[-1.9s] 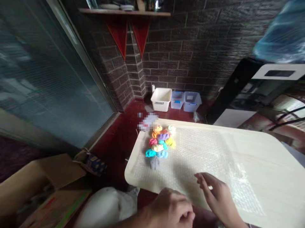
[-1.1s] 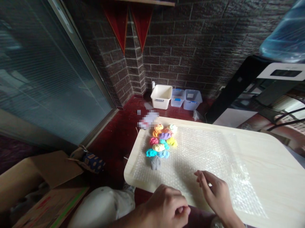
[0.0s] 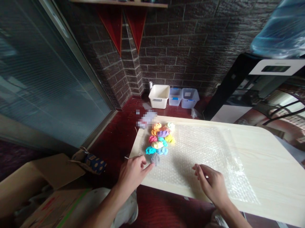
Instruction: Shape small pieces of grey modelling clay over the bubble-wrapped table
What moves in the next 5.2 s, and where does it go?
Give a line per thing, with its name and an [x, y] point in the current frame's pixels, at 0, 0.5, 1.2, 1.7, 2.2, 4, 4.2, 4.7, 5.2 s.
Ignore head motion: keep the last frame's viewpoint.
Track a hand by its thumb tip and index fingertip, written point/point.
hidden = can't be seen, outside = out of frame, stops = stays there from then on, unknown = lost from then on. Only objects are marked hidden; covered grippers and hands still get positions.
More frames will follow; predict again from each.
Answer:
grey modelling clay lump: [155, 160] [154, 160] [187, 153] [195, 165] [190, 167] hidden [175, 169] hidden hidden
left hand: [152, 164]/[145, 168] [153, 161]/[149, 167] [186, 158]/[185, 151] [194, 169]/[200, 160] [195, 173]/[193, 169] [175, 149]/[180, 161] [181, 152]/[178, 168] [185, 154]/[176, 170] [176, 150]/[193, 168]
right hand: [196, 166]/[193, 173] [193, 166]/[192, 175] [198, 149]/[189, 145] [199, 154]/[188, 165] [192, 157]/[189, 171] [171, 180]/[169, 158] [191, 169]/[186, 156] [191, 163]/[184, 157] [180, 174]/[178, 162]

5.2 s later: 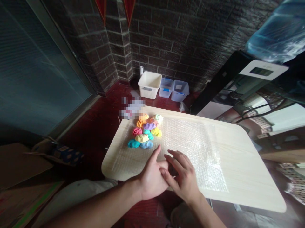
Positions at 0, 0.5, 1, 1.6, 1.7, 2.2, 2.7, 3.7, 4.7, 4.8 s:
grey modelling clay lump: hidden hidden [157, 161] [164, 167] [165, 168] [171, 172] [172, 167] [173, 157] [171, 158] [172, 160]
left hand: [161, 145]/[178, 165] [172, 162]/[179, 173] [160, 146]/[165, 153] [166, 147]/[157, 167] [166, 147]/[157, 167] [167, 150]/[173, 163] [177, 162]/[176, 168] [175, 161]/[175, 150] [178, 167]/[171, 159] [178, 170]/[170, 160]
right hand: [163, 171]/[162, 158] [188, 146]/[193, 164] [159, 182]/[156, 155] [172, 172]/[169, 160] [173, 172]/[170, 159] [166, 170]/[164, 159] [174, 163]/[169, 159] [174, 164]/[173, 154] [169, 171]/[175, 149] [171, 173]/[176, 148]

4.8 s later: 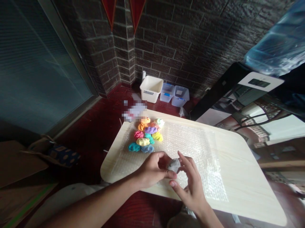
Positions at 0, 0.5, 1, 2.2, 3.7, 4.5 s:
left hand: [180, 177]/[172, 165] [175, 179]/[175, 164] [176, 166]/[172, 157] [176, 167]/[179, 158] [178, 171]/[175, 158] [174, 173]/[178, 173]
right hand: [172, 179]/[178, 154] [172, 171]/[170, 160] [172, 172]/[179, 155] [176, 174]/[175, 158] [179, 173]/[179, 158] [179, 172]/[173, 159]

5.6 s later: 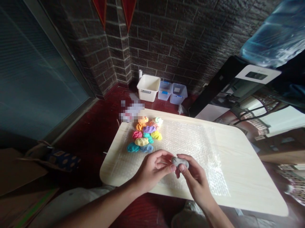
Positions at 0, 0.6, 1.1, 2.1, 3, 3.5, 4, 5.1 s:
grey modelling clay lump: [180, 163] [179, 167] [176, 173] [169, 167] [172, 162] [170, 165] [172, 166] [173, 164]
left hand: [177, 168]/[174, 159] [178, 170]/[177, 160] [178, 170]/[176, 164] [175, 166]/[174, 171] [177, 167]/[175, 159] [176, 167]/[174, 163] [176, 166]/[174, 165] [169, 154]/[171, 154]
right hand: [179, 166]/[176, 158] [180, 167]/[177, 154] [180, 169]/[174, 158] [177, 171]/[174, 164] [177, 168]/[174, 160] [176, 167]/[173, 162] [173, 172]/[171, 165] [178, 165]/[175, 164]

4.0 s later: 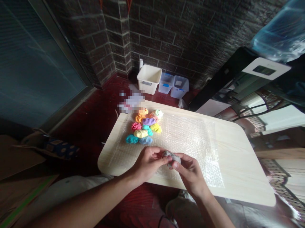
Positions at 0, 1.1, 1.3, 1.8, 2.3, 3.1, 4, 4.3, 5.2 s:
grey modelling clay lump: [172, 158] [173, 157] [171, 154] [178, 158] [185, 162] [153, 152] [154, 155] [152, 158] [175, 162]
left hand: [176, 158]/[174, 157] [170, 147]/[171, 147] [172, 150]/[172, 143] [175, 173]/[174, 170] [168, 148]/[175, 156] [154, 132]/[163, 142] [160, 126]/[155, 149] [159, 129]/[153, 152] [166, 140]/[175, 152]
right hand: [173, 164]/[171, 158] [178, 157]/[174, 157] [175, 158]/[172, 157] [161, 176]/[159, 152] [179, 158]/[176, 151] [151, 166]/[152, 142] [173, 150]/[171, 138] [172, 152]/[166, 141] [170, 158]/[166, 152]

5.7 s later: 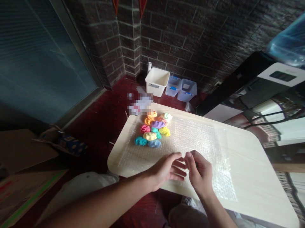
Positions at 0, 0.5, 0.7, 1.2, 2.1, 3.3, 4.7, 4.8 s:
grey modelling clay lump: [181, 165] [175, 162] [173, 161] [177, 160] [188, 154] [183, 160] stops
right hand: [187, 154]/[185, 164] [171, 176]/[170, 151] [179, 175]/[177, 153] [172, 165]/[175, 149] [183, 159]/[183, 148] [189, 155]/[182, 167] [188, 155]/[188, 169] [190, 153]/[189, 167]

